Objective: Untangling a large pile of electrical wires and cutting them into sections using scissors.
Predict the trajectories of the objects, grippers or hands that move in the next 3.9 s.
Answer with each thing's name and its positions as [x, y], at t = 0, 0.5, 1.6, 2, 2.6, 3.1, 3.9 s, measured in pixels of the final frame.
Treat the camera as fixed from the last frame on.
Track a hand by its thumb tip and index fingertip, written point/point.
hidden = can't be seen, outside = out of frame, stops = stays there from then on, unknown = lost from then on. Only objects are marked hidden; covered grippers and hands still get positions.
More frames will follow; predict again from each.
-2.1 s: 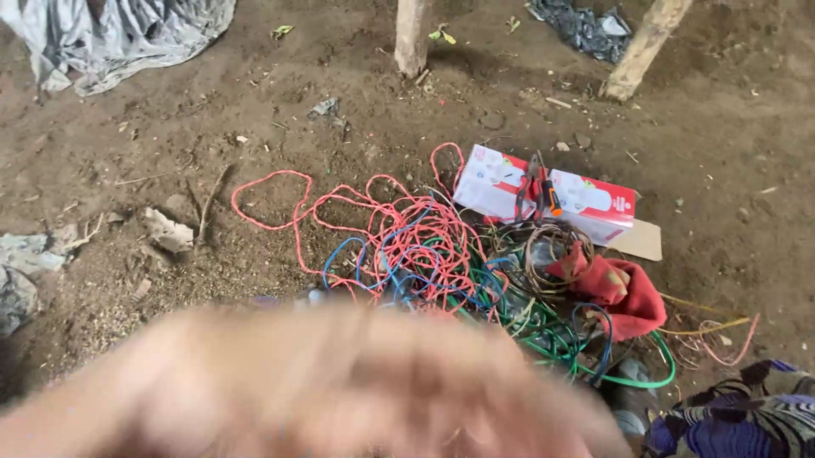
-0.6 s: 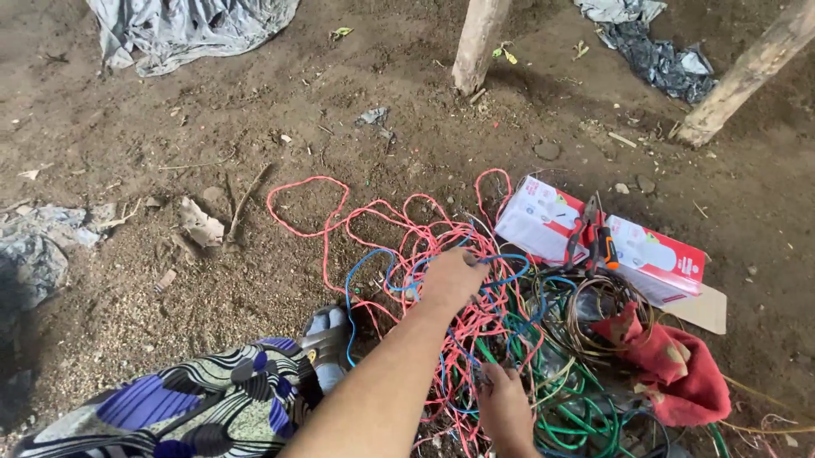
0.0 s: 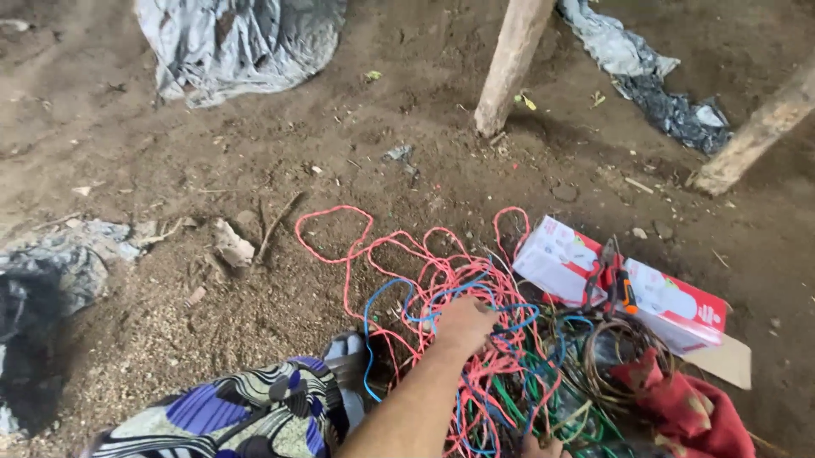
blue electrical wire: [439, 303] [441, 299] [443, 305] [463, 294] [504, 334] [493, 340] [464, 332]
metal scissors: hidden hidden [553, 384] [577, 375] [585, 385] [593, 396] hidden
left hand: [489, 315]/[489, 321] [479, 311]/[475, 319] [501, 289]/[500, 301] [533, 297]/[531, 307] [496, 332]/[475, 312] [464, 338]/[460, 333] [466, 266]/[467, 266]
right hand: [668, 431]/[667, 380] [671, 443]/[669, 380] [566, 334]/[546, 366] [595, 338]/[572, 357] [568, 330]/[545, 331] [573, 347]/[537, 334] [576, 409]/[576, 441]

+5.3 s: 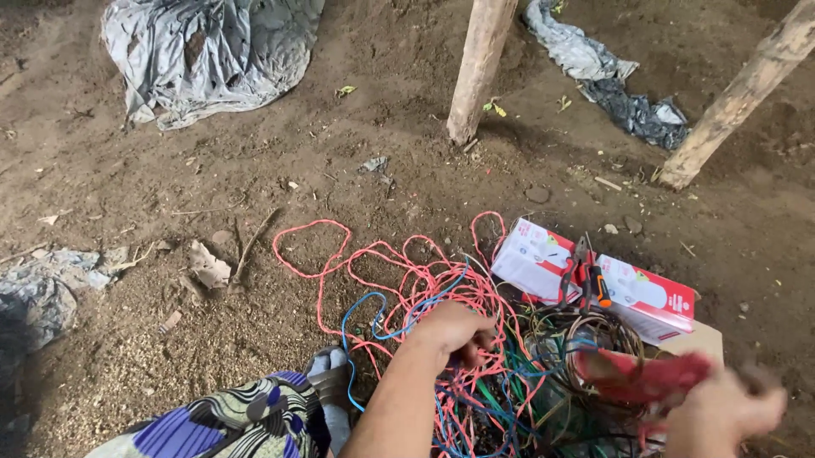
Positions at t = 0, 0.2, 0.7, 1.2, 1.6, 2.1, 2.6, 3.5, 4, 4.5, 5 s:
blue electrical wire: [439, 312] [544, 344] [481, 346] [452, 371] [497, 346] [536, 251] [569, 256] [522, 158] [512, 268] [496, 205] [470, 152]
red cloth rag: [643, 378] [759, 341] [542, 387] [577, 329] [525, 340] [531, 350] [513, 367] [518, 362] [549, 400] [576, 368] [543, 392]
left hand: [492, 329]/[490, 343] [554, 280]/[555, 296] [579, 282]/[563, 287] [560, 273]/[543, 280] [559, 261]/[542, 278] [541, 191]/[523, 202] [558, 276]/[530, 295] [454, 132]/[464, 156] [601, 284]/[564, 263] [539, 189]/[521, 210] [460, 131]/[447, 146]
right hand: [710, 367]/[758, 384] [712, 282]/[776, 248] [552, 324]/[563, 319] [558, 319]/[551, 269] [520, 323]/[514, 315] [531, 304]/[522, 318] [545, 356]/[536, 349] [523, 335]/[517, 328] [541, 316]/[528, 325] [552, 324]/[544, 323] [527, 359]/[520, 356]

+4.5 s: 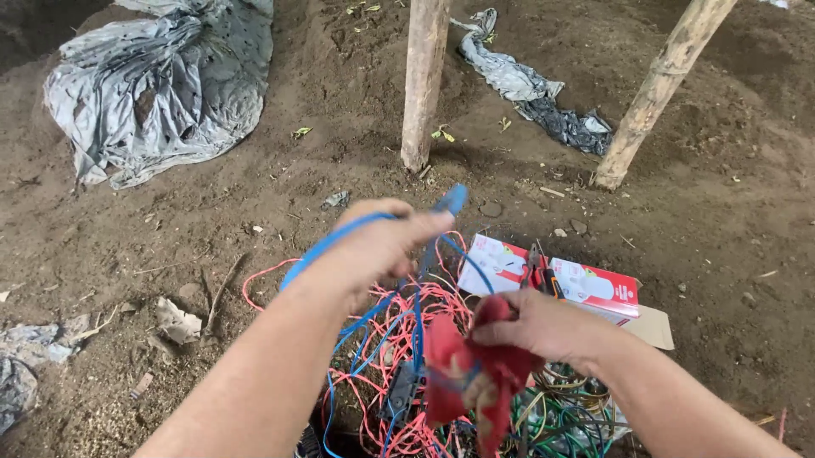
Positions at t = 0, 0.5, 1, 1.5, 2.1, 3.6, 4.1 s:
blue electrical wire: [414, 242] [387, 200] [454, 259] [376, 272] [410, 235] [480, 277] [484, 253]
red cloth rag: [478, 369] [466, 397] [457, 374] [449, 409] [473, 334] [497, 320] [475, 304]
left hand: [440, 226]/[431, 244] [371, 186]/[366, 198] [459, 243]/[476, 271] [325, 125]/[332, 170] [455, 251]/[454, 287] [473, 302]/[456, 324] [464, 294]/[465, 296]
right hand: [478, 337]/[474, 337] [467, 373]/[462, 372] [452, 341]/[449, 338] [445, 417]/[438, 430] [464, 341]/[479, 341] [502, 266]/[487, 279] [479, 272]/[448, 281]

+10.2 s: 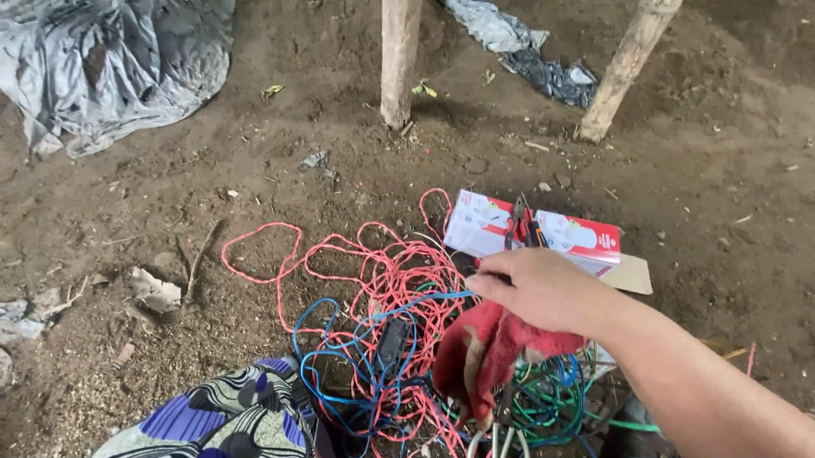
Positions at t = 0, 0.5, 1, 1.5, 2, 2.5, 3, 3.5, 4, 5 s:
blue electrical wire: [388, 316] [394, 302] [383, 316] [375, 375] [392, 151] [407, 152] [360, 159] [232, 184] [299, 229] [336, 318]
red cloth rag: [490, 354] [487, 345] [476, 331] [470, 326] [508, 324] [480, 366] [460, 328] [463, 320] [485, 322] [451, 337]
right hand: [478, 276]/[485, 298] [470, 273]/[476, 291] [470, 278]/[476, 290] [478, 222]/[465, 223] [503, 247]/[529, 244] [474, 281]/[485, 293] [465, 289]/[475, 289] [523, 323]/[520, 320] [507, 298]/[509, 293] [455, 286]/[443, 261]

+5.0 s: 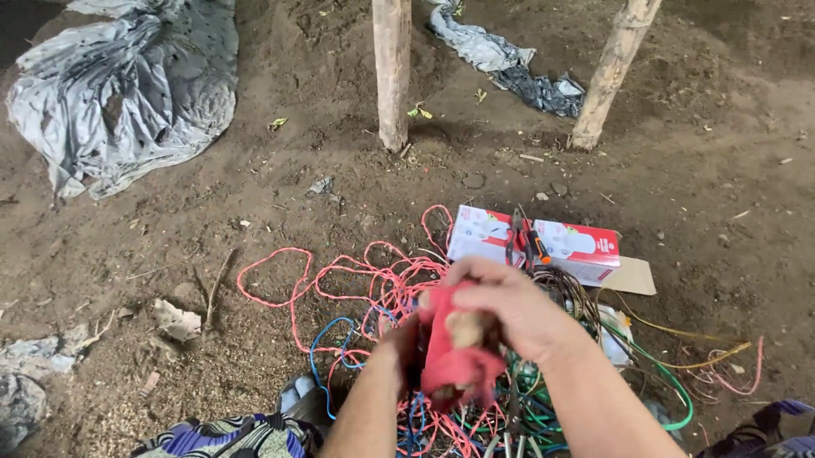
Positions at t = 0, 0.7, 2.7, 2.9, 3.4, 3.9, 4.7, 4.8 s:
blue electrical wire: [350, 333] [337, 290] [427, 259] [418, 259] [453, 292] [368, 229] [401, 247] [380, 243]
red cloth rag: [458, 346] [430, 362] [494, 361] [464, 361] [503, 334] [513, 345] [504, 332] [524, 359]
left hand: [420, 307]/[443, 321] [388, 278]/[387, 295] [411, 260]/[406, 273] [446, 274]/[418, 279] [438, 280]/[413, 303] [273, 196]/[280, 202] [389, 258]/[384, 274] [359, 237]/[352, 250]
right hand: [459, 296]/[447, 272] [406, 297]/[414, 269] [475, 306]/[462, 312] [444, 320]/[441, 324] [496, 310]/[488, 284] [485, 323]/[491, 307] [488, 317]/[493, 301] [508, 333]/[515, 322]

